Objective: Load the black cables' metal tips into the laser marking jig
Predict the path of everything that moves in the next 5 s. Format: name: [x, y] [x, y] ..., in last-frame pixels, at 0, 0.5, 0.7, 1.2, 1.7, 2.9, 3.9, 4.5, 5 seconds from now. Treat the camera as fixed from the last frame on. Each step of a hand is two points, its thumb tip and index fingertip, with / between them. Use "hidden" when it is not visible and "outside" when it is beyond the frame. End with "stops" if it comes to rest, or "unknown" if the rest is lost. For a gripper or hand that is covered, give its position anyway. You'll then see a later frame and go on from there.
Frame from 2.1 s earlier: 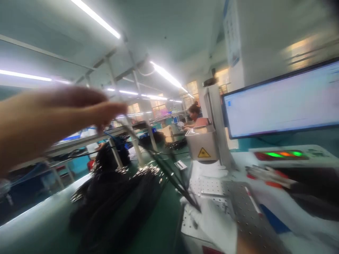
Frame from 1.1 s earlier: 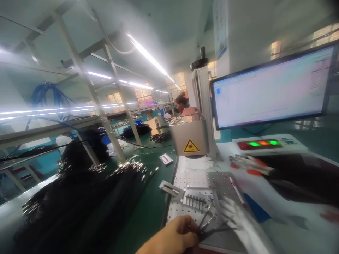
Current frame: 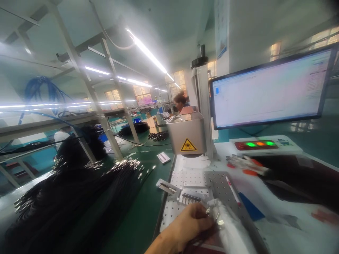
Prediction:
bunch of black cables with metal tips: [210, 223] [208, 231] [204, 232] [208, 233] [201, 238] [188, 213] [190, 217] [188, 209] [187, 210]
left hand: [218, 225]/[211, 221] [210, 241]/[202, 226] [201, 238]/[197, 242] [207, 241]/[204, 239] outside [186, 227]/[185, 226] [188, 230]/[186, 230] [185, 213]/[182, 214] [186, 216]/[182, 221]
right hand: [215, 200]/[213, 196] [208, 212]/[211, 205] [207, 214]/[209, 206] [206, 216]/[209, 208] [204, 216]/[205, 209] [208, 222]/[205, 213] [212, 220]/[201, 215] [203, 213]/[202, 210] [204, 214]/[202, 209]

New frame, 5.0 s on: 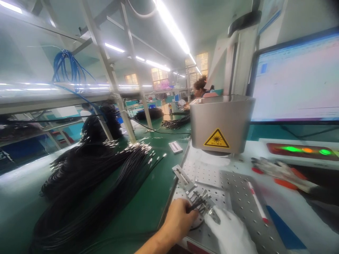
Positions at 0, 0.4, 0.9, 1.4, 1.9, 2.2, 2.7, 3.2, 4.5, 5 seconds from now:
left hand: [194, 214]/[189, 217] [194, 219]/[190, 220] [196, 220]/[190, 221] [196, 219]/[191, 221] [194, 210]/[188, 208] [191, 212]/[188, 213] [193, 214]/[190, 215] [194, 217]/[187, 216] [187, 207]/[188, 204] [192, 202]/[193, 205]
right hand: [214, 214]/[212, 208] [215, 216]/[209, 210] [219, 226]/[205, 212] [218, 222]/[205, 212] [209, 205]/[207, 202] [210, 207]/[207, 202] [219, 230]/[202, 211] [219, 225]/[200, 208] [213, 218]/[199, 205] [214, 218]/[197, 205]

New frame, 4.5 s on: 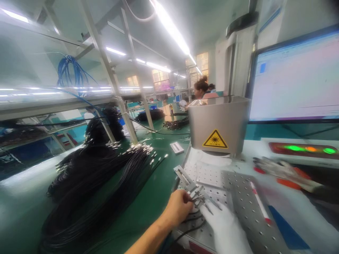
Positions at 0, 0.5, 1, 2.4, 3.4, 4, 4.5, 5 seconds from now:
bunch of black cables with metal tips: [195, 207] [198, 207] [199, 208] [193, 211] [195, 212] [194, 215] [191, 209] [197, 213]
left hand: [189, 207]/[189, 204] [194, 202]/[194, 205] [196, 205]/[195, 205] [194, 203]/[189, 200] [192, 204]/[191, 205] [194, 207]/[192, 205] [185, 199]/[188, 194] [192, 213]/[192, 209]
right hand: [215, 218]/[201, 205] [216, 218]/[199, 205] [213, 218]/[200, 206] [213, 213]/[198, 203] [213, 216]/[199, 206] [200, 208]/[200, 200] [203, 205]/[197, 203] [199, 204]/[199, 199]

